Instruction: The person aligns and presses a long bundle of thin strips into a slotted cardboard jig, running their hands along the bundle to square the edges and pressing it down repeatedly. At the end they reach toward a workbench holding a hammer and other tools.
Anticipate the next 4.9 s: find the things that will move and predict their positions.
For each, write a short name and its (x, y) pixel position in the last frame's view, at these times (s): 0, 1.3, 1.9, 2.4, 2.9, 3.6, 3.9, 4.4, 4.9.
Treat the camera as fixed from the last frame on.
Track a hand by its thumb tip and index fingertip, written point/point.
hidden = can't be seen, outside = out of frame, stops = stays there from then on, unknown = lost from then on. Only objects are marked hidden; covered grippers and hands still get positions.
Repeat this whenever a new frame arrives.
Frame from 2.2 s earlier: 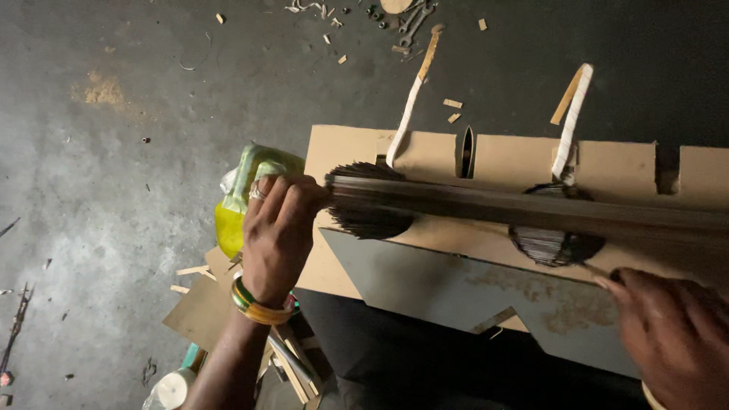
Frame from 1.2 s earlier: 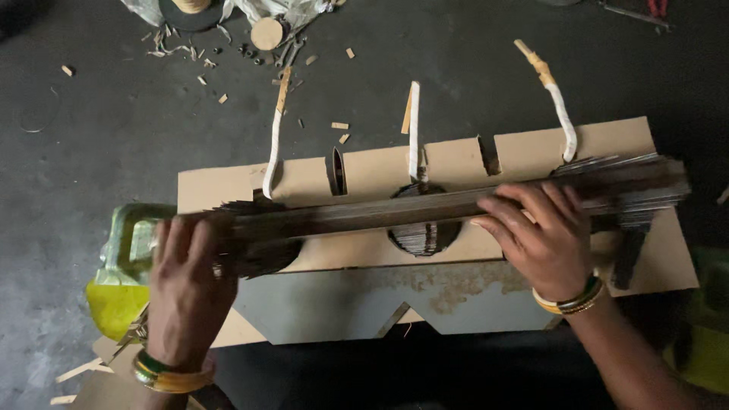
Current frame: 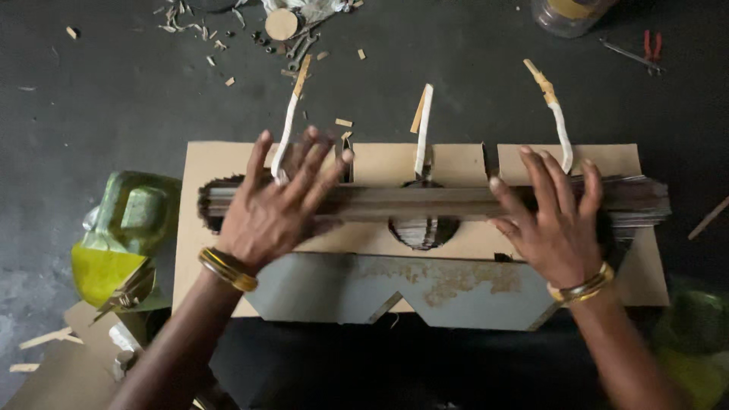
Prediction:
notched grey steel lamination sheet: (399, 277) (399, 278) (411, 286) (427, 226) (433, 218) (418, 212) (405, 210) (412, 213) hidden
left hand: (334, 236)/(349, 168) (386, 326)/(370, 256) (336, 295)/(362, 283) (434, 232)/(470, 209) (434, 237)/(455, 203) (375, 204)/(395, 172) (376, 213)/(371, 155) (366, 217)/(360, 156) (363, 221)/(365, 171)
right hand: (490, 224)/(493, 186) (421, 317)/(439, 255) (521, 301)/(509, 281) (684, 204)/(672, 200) (667, 213)/(671, 199) (600, 226)/(622, 176) (554, 224)/(543, 175) (536, 224)/(523, 178) (529, 221)/(533, 177)

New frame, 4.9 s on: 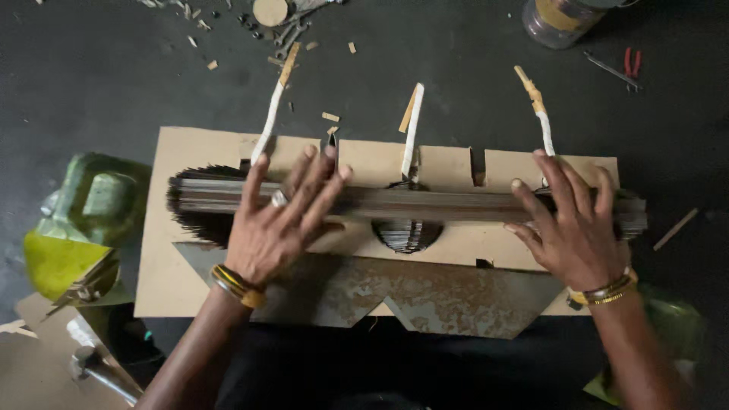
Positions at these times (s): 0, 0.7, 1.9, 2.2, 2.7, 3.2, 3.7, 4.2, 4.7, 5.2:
notched grey steel lamination sheet: (387, 280) (379, 278) (397, 245) (398, 224) (400, 224) (401, 220) (401, 218) hidden hidden hidden
left hand: (342, 223)/(347, 172) (357, 335)/(344, 260) (156, 200)/(161, 189) (158, 201)/(154, 191) (202, 207)/(198, 206) (284, 217)/(292, 140) (307, 224)/(313, 138) (316, 229)/(321, 164) (350, 331)/(334, 260) (351, 327)/(335, 260)
right hand: (509, 229)/(516, 186) (397, 319)/(414, 253) (444, 270)/(452, 254) (435, 247)/(449, 233) (448, 230)/(462, 216) (448, 230)/(449, 178) (455, 231)/(450, 185) (461, 232)/(468, 195) (394, 324)/(412, 258) (393, 328)/(410, 260)

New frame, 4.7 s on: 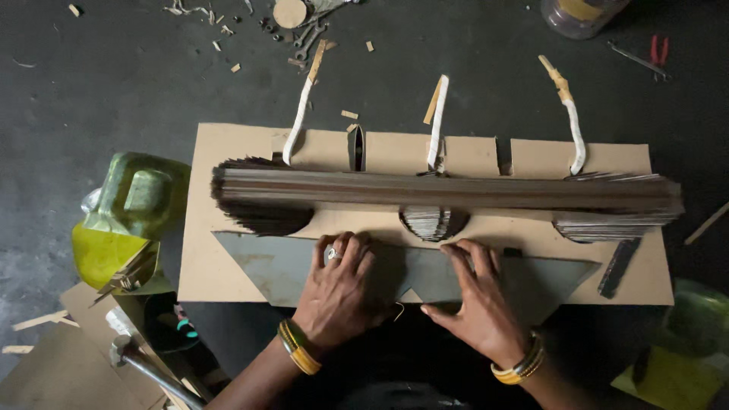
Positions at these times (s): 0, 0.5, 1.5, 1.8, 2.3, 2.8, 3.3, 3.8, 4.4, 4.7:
notched grey steel lamination sheet: (410, 268) (410, 268) (404, 265) (408, 267) (400, 281) (418, 263) (442, 220) (446, 227) (447, 233) (453, 220)
left hand: (386, 314)/(369, 245) (388, 309)/(371, 245) (390, 314)/(371, 247) (393, 313)/(376, 251) (355, 292)/(370, 272) (413, 266)/(443, 248) (457, 219)/(499, 192) (457, 219)/(509, 199) (481, 230)/(509, 203) (476, 225)/(501, 194)
right hand: (428, 308)/(446, 242) (427, 312)/(443, 245) (425, 308)/(443, 238) (424, 311)/(442, 239) (454, 298)/(451, 280) (652, 248)/(629, 242) (674, 210)/(675, 205) (699, 209)/(686, 204) (701, 209)/(692, 205) (689, 204)/(681, 201)

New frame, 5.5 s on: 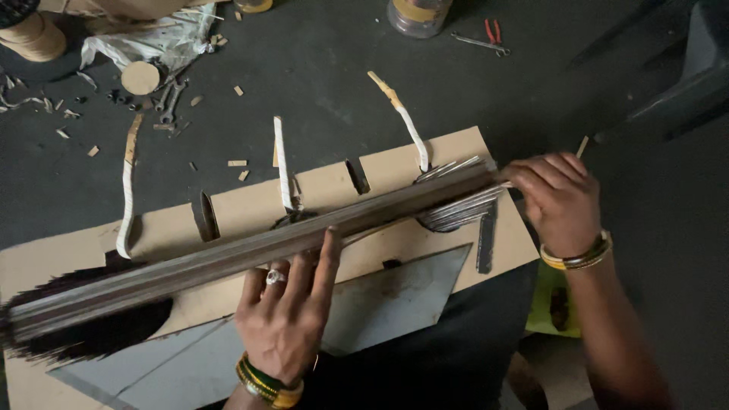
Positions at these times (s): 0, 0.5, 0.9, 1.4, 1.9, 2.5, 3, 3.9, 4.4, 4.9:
notched grey steel lamination sheet: (313, 256) (321, 256) (303, 247) (299, 242) (275, 246) (272, 249) hidden hidden hidden hidden
notched grey steel lamination sheet: (333, 310) (333, 310) (333, 310) (333, 310) (333, 310) (333, 310) (333, 310) (257, 337) (278, 320) (216, 284)
left hand: (309, 263)/(332, 221) (322, 270)/(344, 226) (299, 263)/(296, 242) (282, 263)/(283, 245) (242, 258)/(208, 202) (224, 263)/(198, 211) (232, 278)/(205, 223) (294, 369)/(249, 306) (220, 375)/(216, 356) outside
right hand: (513, 171)/(510, 172) (521, 171)/(514, 169) (507, 181)/(497, 163) (480, 189)/(477, 175) (415, 216)/(380, 192) (396, 211)/(352, 213) (394, 207)/(358, 214) (331, 341)/(336, 281) (398, 298)/(396, 274) (375, 272)/(377, 255)

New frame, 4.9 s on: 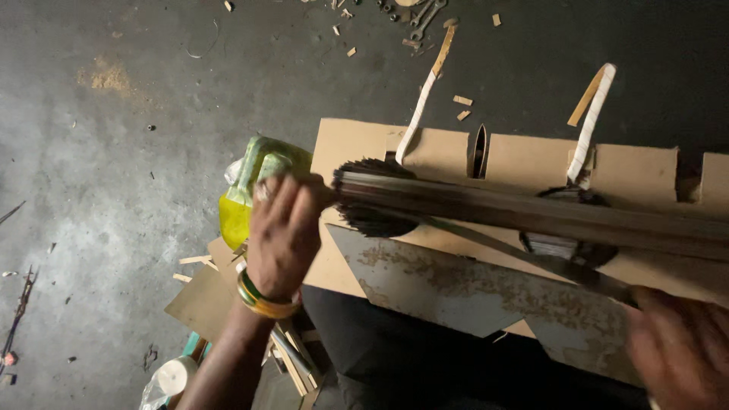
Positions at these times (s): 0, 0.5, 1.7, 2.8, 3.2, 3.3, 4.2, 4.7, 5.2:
notched grey steel lamination sheet: (552, 264) (587, 243) (578, 246) (579, 238) hidden hidden hidden hidden hidden
notched grey steel lamination sheet: (524, 296) (524, 296) (524, 296) (524, 296) (524, 296) (524, 296) (528, 301) (529, 299) (516, 313)
left hand: (327, 193)/(324, 190) (344, 209)/(331, 198) (356, 210)/(357, 211) (468, 233)/(489, 150) (502, 358)/(510, 278) (497, 356)/(489, 279) (503, 359)/(488, 280) (507, 357)/(494, 279) (476, 330)/(480, 278)
right hand: (628, 305)/(646, 288) (665, 274)/(701, 257) (656, 262)/(680, 242) (686, 263)/(708, 214) (541, 374)/(593, 295) (546, 362)/(593, 294) (549, 361)/(589, 286) (543, 359)/(592, 291) (563, 351)/(589, 330)

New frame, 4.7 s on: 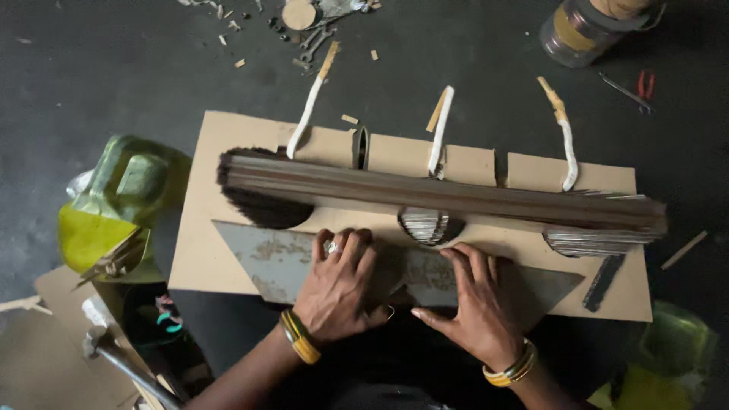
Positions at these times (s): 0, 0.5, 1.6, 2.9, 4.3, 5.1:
notched grey steel lamination sheet: (403, 268) (404, 283) (455, 221) (421, 206) hidden hidden
left hand: (388, 313)/(373, 247) (363, 305)/(364, 256) (443, 233)/(468, 210) (399, 201)/(409, 147) (388, 312)/(379, 243) (299, 277)/(312, 258)
right hand: (416, 313)/(444, 249) (429, 303)/(444, 278) (686, 233)/(669, 221) (552, 235)/(544, 194) (428, 309)/(453, 250) (477, 304)/(480, 283)

